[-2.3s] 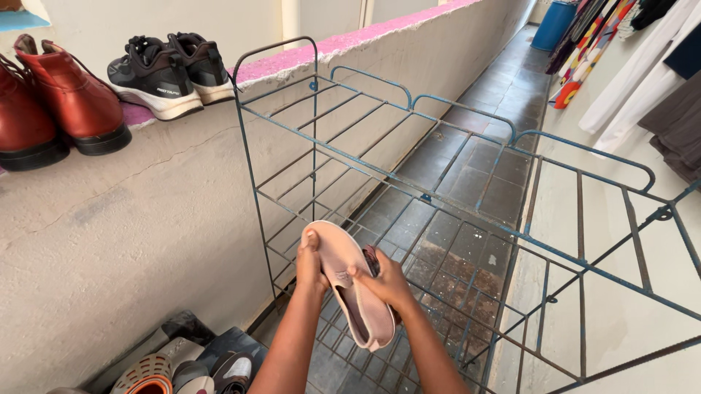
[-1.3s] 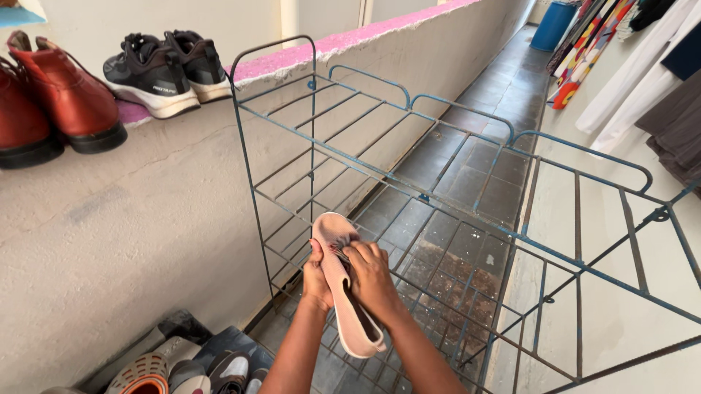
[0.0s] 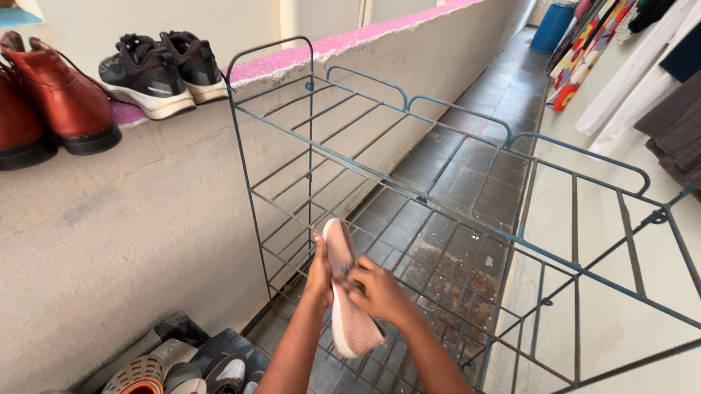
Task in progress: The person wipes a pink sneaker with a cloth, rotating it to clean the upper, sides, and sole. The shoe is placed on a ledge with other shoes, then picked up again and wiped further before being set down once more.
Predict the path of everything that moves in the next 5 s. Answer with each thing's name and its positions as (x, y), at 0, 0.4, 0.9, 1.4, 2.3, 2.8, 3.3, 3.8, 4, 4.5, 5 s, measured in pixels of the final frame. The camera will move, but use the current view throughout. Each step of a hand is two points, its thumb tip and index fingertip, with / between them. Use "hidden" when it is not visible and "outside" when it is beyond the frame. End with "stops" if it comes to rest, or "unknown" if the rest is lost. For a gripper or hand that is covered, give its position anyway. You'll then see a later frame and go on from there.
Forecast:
pink slip-on sneaker: (347, 291) (350, 290) (347, 289) (343, 285) (347, 253) (346, 242) (341, 228) (329, 225) (336, 224) (328, 225) (335, 231)
red checkered cloth: (346, 276) (346, 260) (350, 255) (361, 275) (380, 264) (384, 251) (346, 259) (365, 251) (344, 261) (346, 256) (363, 280)
left hand: (315, 238)/(342, 241) (319, 237)/(349, 236) (312, 236)/(346, 236) (301, 240)/(335, 234) (345, 259)/(322, 224) (350, 275)/(350, 250) (344, 269)/(344, 246) (332, 251)/(333, 238) (338, 254)/(341, 244) (327, 246)/(334, 240) (331, 249)/(337, 241)
right hand: (353, 286)/(352, 276) (355, 272)/(351, 261) (362, 272)/(355, 261) (361, 295)/(370, 275) (378, 265)/(380, 259) (382, 255)/(382, 248) (349, 278)/(346, 256) (370, 265)/(368, 261) (349, 282)/(342, 268) (368, 267)/(359, 260) (379, 273)/(373, 270)

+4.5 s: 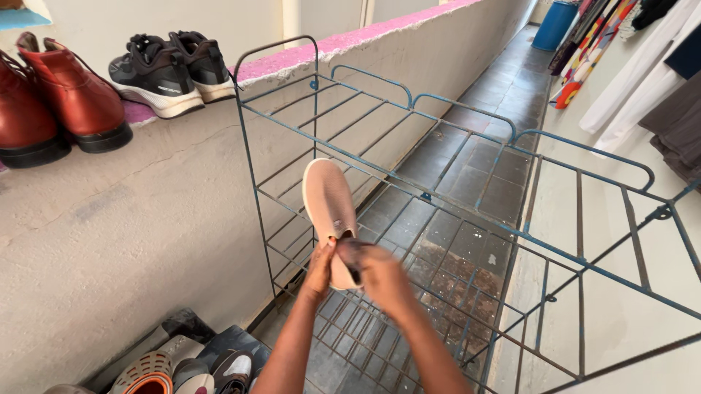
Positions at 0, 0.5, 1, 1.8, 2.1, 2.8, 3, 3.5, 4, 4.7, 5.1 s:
pink slip-on sneaker: (333, 222) (340, 228) (337, 227) (309, 224) (238, 214) outside outside outside outside outside outside
pink slip-on sneaker: hidden hidden hidden hidden outside outside outside outside outside outside (264, 209)
red checkered cloth: (352, 253) (368, 276) (348, 265) (360, 315) (298, 310) outside outside outside outside (142, 256) (312, 285)
left hand: (333, 243)/(339, 237) (336, 246)/(342, 238) (335, 246)/(342, 241) (310, 237)/(316, 230) (248, 240)/(248, 221) outside outside outside outside (21, 229)/(15, 242) (271, 248)/(236, 216)
right hand: (373, 264)/(365, 257) (384, 269)/(378, 267) (362, 283)/(352, 278) (326, 273)/(342, 263) (266, 271)/(282, 253) outside outside outside outside (89, 177)/(119, 184) (289, 219)/(295, 223)

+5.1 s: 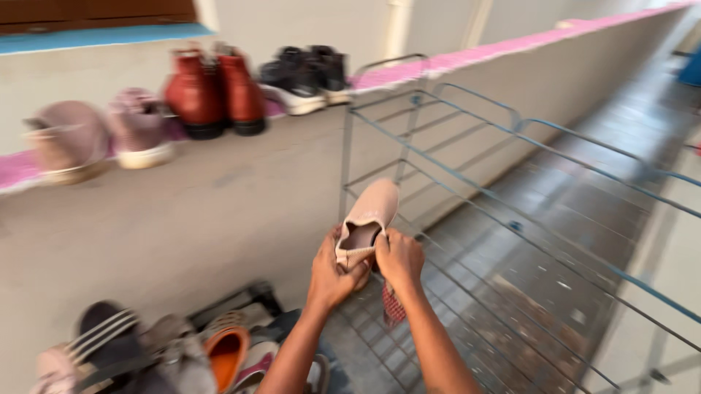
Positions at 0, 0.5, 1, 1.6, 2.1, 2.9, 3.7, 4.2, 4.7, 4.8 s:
pink slip-on sneaker: (367, 223) (459, 265) (474, 287) (502, 289) (484, 285) (472, 275) stops
red checkered cloth: (392, 303) (460, 325) (483, 328) (477, 363) (473, 298) (476, 325) (491, 298) (490, 294) (476, 335) (489, 291)
left hand: (364, 261)/(338, 224) (443, 282)/(435, 275) (452, 292)/(443, 289) (470, 300)/(461, 299) (448, 289)/(437, 296) (470, 292)/(448, 286) (474, 276)/(463, 284) stops
right hand: (380, 234)/(384, 239) (470, 281)/(468, 286) (493, 300)/(504, 294) (482, 322)/(483, 319) (472, 306)/(476, 303) (466, 303)/(481, 295) (486, 298)/(488, 292) (490, 290)/(490, 285) stops

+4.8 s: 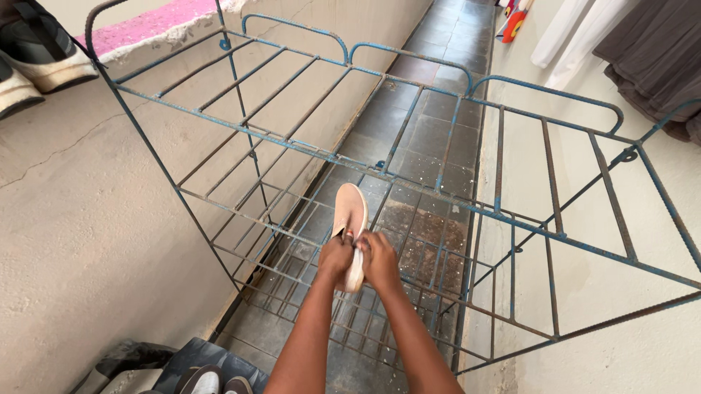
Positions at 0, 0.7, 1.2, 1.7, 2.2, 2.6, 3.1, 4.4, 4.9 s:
pink slip-on sneaker: (350, 228) (347, 228) (347, 229) (346, 227) (358, 234) (368, 234) (366, 233) stops
red checkered cloth: (363, 245) (362, 265) (363, 273) (370, 268) (386, 291) (395, 293) (400, 240) (400, 277) (403, 281)
left hand: (350, 231)/(344, 241) (347, 234)/(343, 241) (348, 235)/(343, 244) (349, 235)/(345, 247) (367, 233)/(361, 241) (385, 258)/(375, 244) (379, 232)/(372, 234) (373, 230)/(366, 231) (371, 228)/(364, 227)
right hand: (363, 245)/(362, 238) (361, 273)/(358, 265) (363, 283)/(358, 271) (369, 276)/(364, 268) (368, 289)/(392, 262) (385, 269)/(399, 247) (397, 244)/(396, 236) (393, 228)/(391, 226) (389, 227)/(388, 226)

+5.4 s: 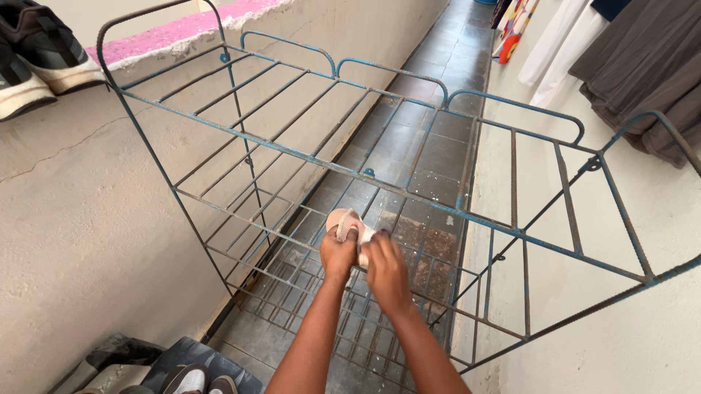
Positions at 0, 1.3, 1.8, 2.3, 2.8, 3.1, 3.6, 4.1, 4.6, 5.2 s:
pink slip-on sneaker: (347, 231) (329, 257) (337, 261) (326, 271) (325, 270) (329, 270) (341, 270) stops
red checkered cloth: (378, 239) (371, 287) (363, 254) (363, 276) (368, 274) (367, 248) (360, 246) (358, 252) stops
left hand: (353, 226)/(348, 228) (366, 233)/(356, 228) (355, 229)/(350, 232) (354, 231)/(355, 234) (355, 232)/(356, 234) (352, 230)/(353, 232) stops
right hand: (369, 250)/(365, 246) (381, 235)/(378, 241) (364, 257)/(367, 249) (368, 236)/(369, 231) (367, 225)/(369, 222) (366, 244)/(366, 241) (360, 246)/(358, 241) (360, 252)/(356, 246) stops

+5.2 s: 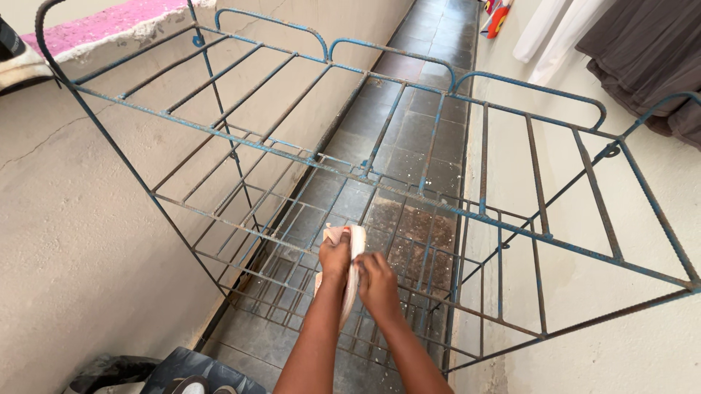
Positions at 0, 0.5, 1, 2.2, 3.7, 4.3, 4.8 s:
red checkered cloth: (359, 264) (361, 255) (360, 275) (372, 301) (375, 298) (375, 310) (374, 309)
left hand: (347, 230)/(346, 233) (356, 257)/(333, 261) (337, 237)/(336, 241) (344, 237)/(340, 245) (359, 251)/(347, 256) (343, 244)/(338, 246) (346, 244)/(341, 246)
right hand: (363, 263)/(358, 257) (358, 254)/(361, 249) (354, 244)/(354, 240) (359, 259)/(358, 255) (370, 249)/(373, 246) (365, 258)/(363, 253) (362, 256)/(360, 252)

